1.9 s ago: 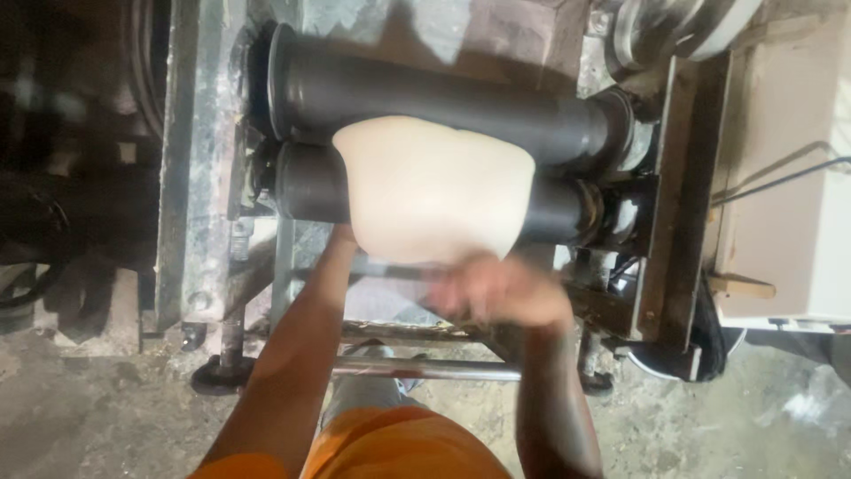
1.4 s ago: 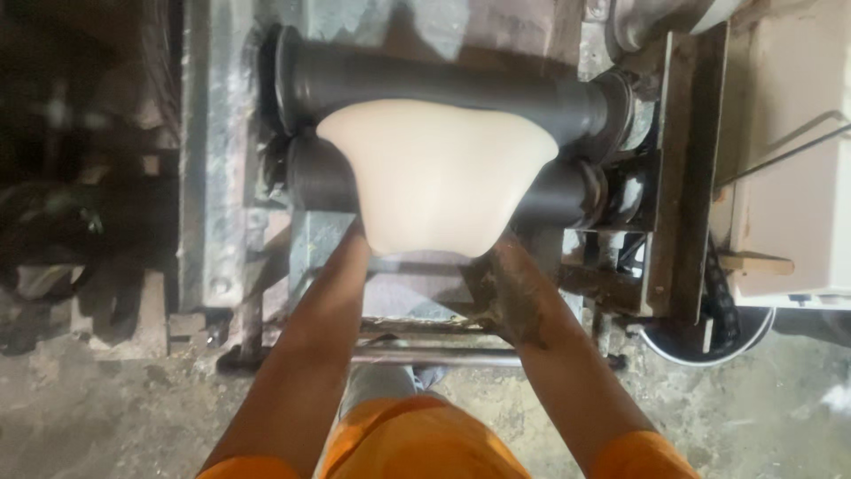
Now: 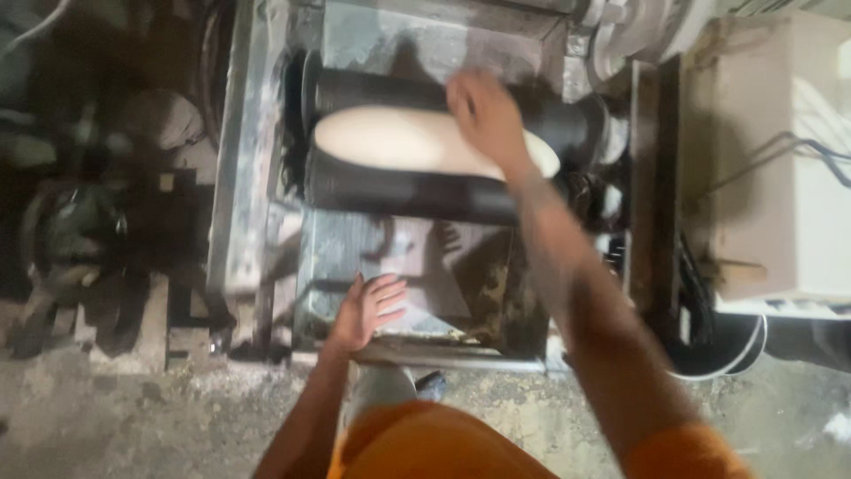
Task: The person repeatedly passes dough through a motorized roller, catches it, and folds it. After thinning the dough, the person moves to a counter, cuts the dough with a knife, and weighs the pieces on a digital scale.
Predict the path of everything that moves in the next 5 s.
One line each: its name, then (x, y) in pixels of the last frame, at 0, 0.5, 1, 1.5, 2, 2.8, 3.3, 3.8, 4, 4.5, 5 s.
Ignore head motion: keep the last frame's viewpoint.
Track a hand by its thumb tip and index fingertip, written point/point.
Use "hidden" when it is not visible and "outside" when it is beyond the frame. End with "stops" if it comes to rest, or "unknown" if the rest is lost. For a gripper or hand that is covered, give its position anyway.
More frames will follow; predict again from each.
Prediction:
pale cream dough: (419, 142) (439, 190) (435, 105) (427, 129) (411, 200) (428, 144) (412, 250) (426, 256) (433, 207) (454, 208) (430, 198)
left hand: (355, 273)/(391, 277) (391, 180)/(416, 170) (377, 181)/(401, 168) (392, 226)/(396, 216) (383, 315)/(369, 325) (386, 233)/(347, 211) (390, 196)/(380, 179) (439, 266)/(429, 263) (425, 236)/(421, 225) (401, 172)/(396, 174) (381, 204)/(369, 203)
right hand: (454, 109)/(453, 98) (420, 87)/(432, 95) (417, 105)/(429, 74) (425, 337)/(438, 295) (431, 319)/(422, 295) (437, 281)/(465, 251) (455, 217)/(470, 202) (469, 290)/(487, 272) (432, 215)/(449, 189) (476, 246)/(472, 242) (456, 216)/(450, 216)

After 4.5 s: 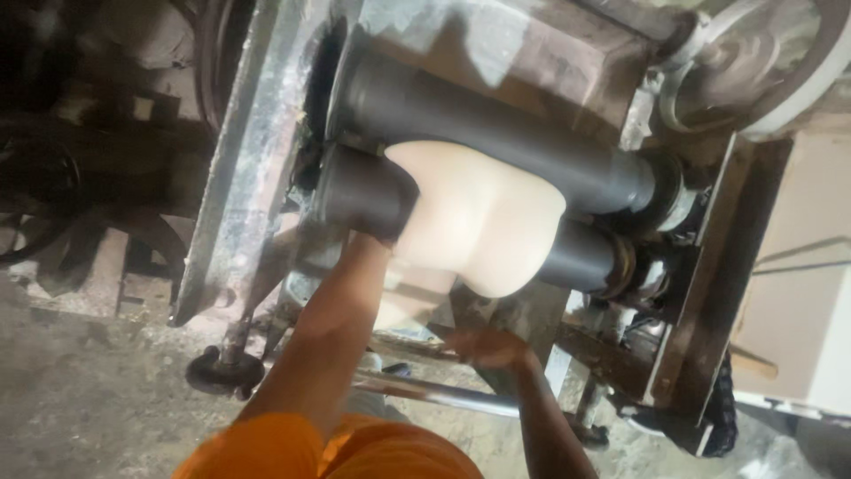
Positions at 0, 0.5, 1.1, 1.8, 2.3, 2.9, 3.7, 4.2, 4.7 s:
pale cream dough: (465, 224) (445, 214) (436, 230) (438, 217) (443, 231) (450, 213) (460, 241) (458, 188) (482, 191)
left hand: (417, 173)/(409, 170) (388, 204)/(374, 198) (404, 208)/(403, 210) (394, 200)/(396, 202) (401, 215)/(404, 220) (417, 190)/(426, 195) (401, 289)/(393, 266) (344, 240)/(351, 230) (421, 220)/(425, 215)
right hand: (496, 305)/(491, 297) (474, 248)/(465, 244) (465, 225)/(452, 224) (483, 232)/(464, 231) (495, 246)/(472, 242) (514, 245)/(482, 234) (509, 287)/(502, 271) (472, 291)/(476, 282) (467, 248)/(473, 239)

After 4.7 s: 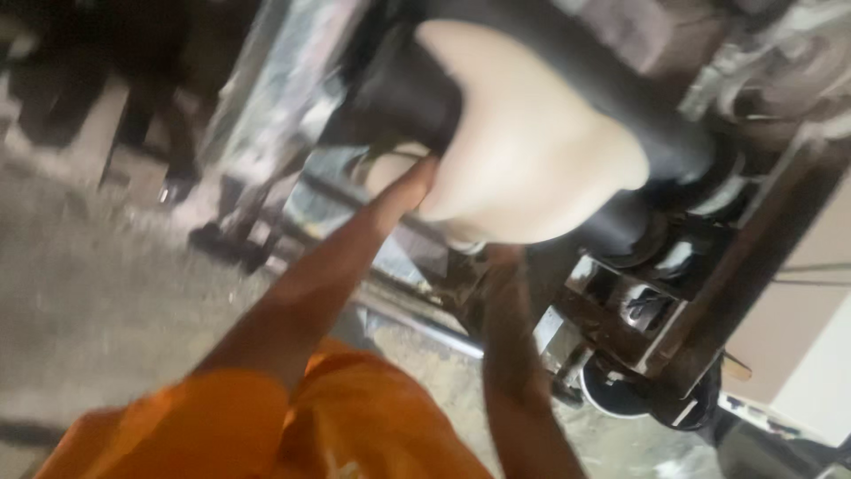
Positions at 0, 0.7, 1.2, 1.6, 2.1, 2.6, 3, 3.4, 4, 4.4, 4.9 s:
pale cream dough: (519, 140) (546, 135) (541, 137) (510, 136) (469, 167) (445, 201) (436, 219) (538, 158) (480, 153) (505, 146) (542, 130)
left hand: (447, 156)/(451, 154) (454, 159)/(455, 150) (438, 162)/(445, 153) (452, 213)/(464, 189) (423, 193)/(425, 166) (417, 171)/(412, 138) (399, 254)/(409, 231) (483, 212)/(482, 147) (427, 136)/(435, 141) (443, 136)/(460, 147) (441, 130)/(465, 157)
right hand: (489, 194)/(496, 188) (489, 183)/(500, 174) (486, 199)/(497, 188) (474, 214)/(477, 200) (455, 187)/(462, 172) (464, 202)/(485, 183) (432, 272)/(459, 243) (501, 178)/(613, 134) (562, 224)/(540, 217) (566, 175)/(536, 164) (556, 226)/(524, 218)

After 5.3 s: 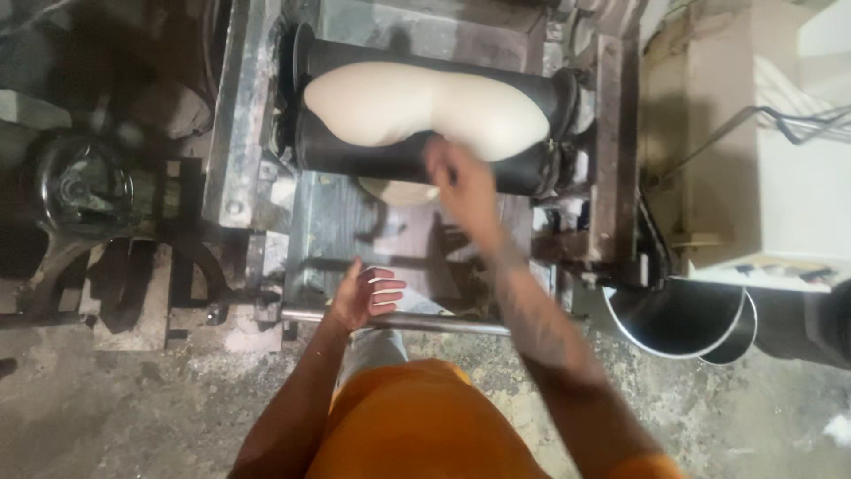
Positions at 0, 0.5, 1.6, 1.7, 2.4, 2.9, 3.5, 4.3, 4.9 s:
pale cream dough: (425, 109) (406, 136) (428, 89) (426, 90) (414, 157) (406, 166) (404, 200) (419, 232) (450, 199)
left hand: (354, 256)/(390, 274) (360, 178)/(387, 164) (375, 147)/(381, 142) (377, 147)/(384, 143) (376, 270)/(371, 270) (368, 295)/(356, 294) (387, 202)/(337, 184) (418, 254)/(403, 216) (369, 157)/(381, 161)
right hand: (438, 170)/(436, 158) (409, 46)/(427, 60) (394, 134)/(414, 89) (402, 174)/(414, 130) (407, 256)/(408, 236) (401, 294)/(400, 286) (434, 206)/(480, 185) (449, 246)/(448, 228) (484, 130)/(505, 110)

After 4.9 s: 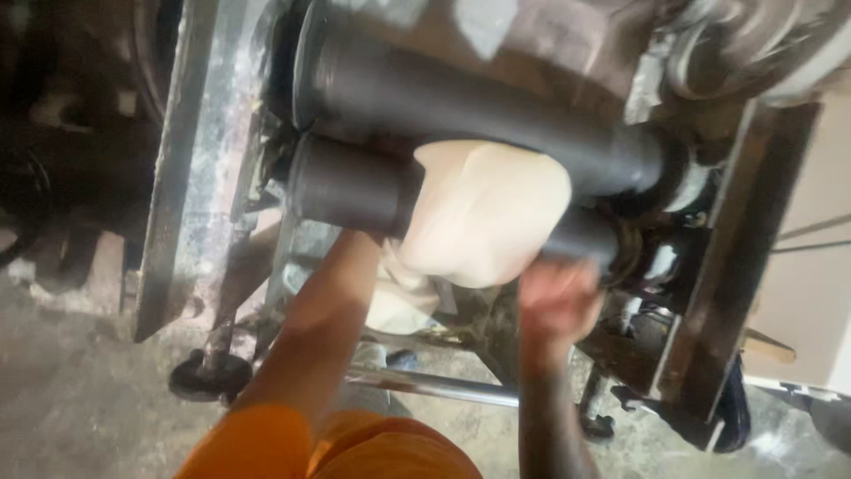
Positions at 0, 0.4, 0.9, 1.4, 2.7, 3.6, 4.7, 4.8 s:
pale cream dough: (472, 224) (461, 212) (448, 217) (452, 216) (468, 205) (468, 174) (502, 178) (498, 173)
left hand: (382, 155)/(396, 161) (384, 169)/(396, 175) (398, 204)/(405, 215) (415, 193)/(421, 203) (425, 193)/(443, 197) (380, 193)/(391, 185) (354, 228)/(366, 219) (399, 199)/(414, 194)
right hand: (562, 225)/(595, 195) (491, 237)/(506, 212) (476, 240)/(482, 211) (479, 225)/(480, 199) (501, 229)/(484, 204) (510, 240)/(520, 211) (474, 274)/(492, 244) (469, 256)/(487, 226)

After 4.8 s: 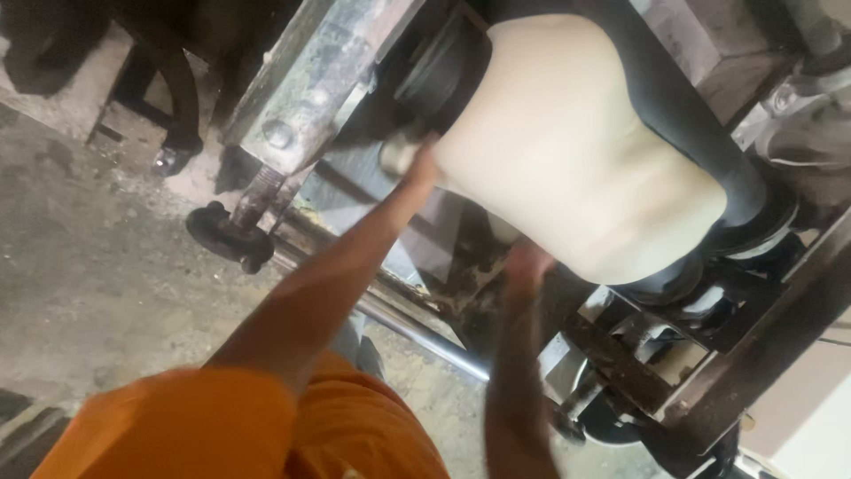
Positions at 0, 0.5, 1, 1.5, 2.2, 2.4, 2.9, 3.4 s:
pale cream dough: (572, 153) (573, 148) (591, 147) (585, 135) (591, 151) (589, 158) (577, 160) (527, 167)
left hand: (455, 138)/(470, 141) (466, 160)/(475, 153) (482, 162)/(491, 156) (474, 173)/(480, 170) (461, 179)/(479, 177) (458, 166)/(471, 167) (517, 249)/(527, 220) (482, 186)/(484, 165)
right hand: (514, 221)/(539, 200) (522, 215)/(551, 193) (520, 201)/(546, 175) (517, 201)/(541, 176) (514, 217)/(537, 193) (515, 235)/(536, 207) (503, 249)/(516, 218) (501, 192)/(524, 166)

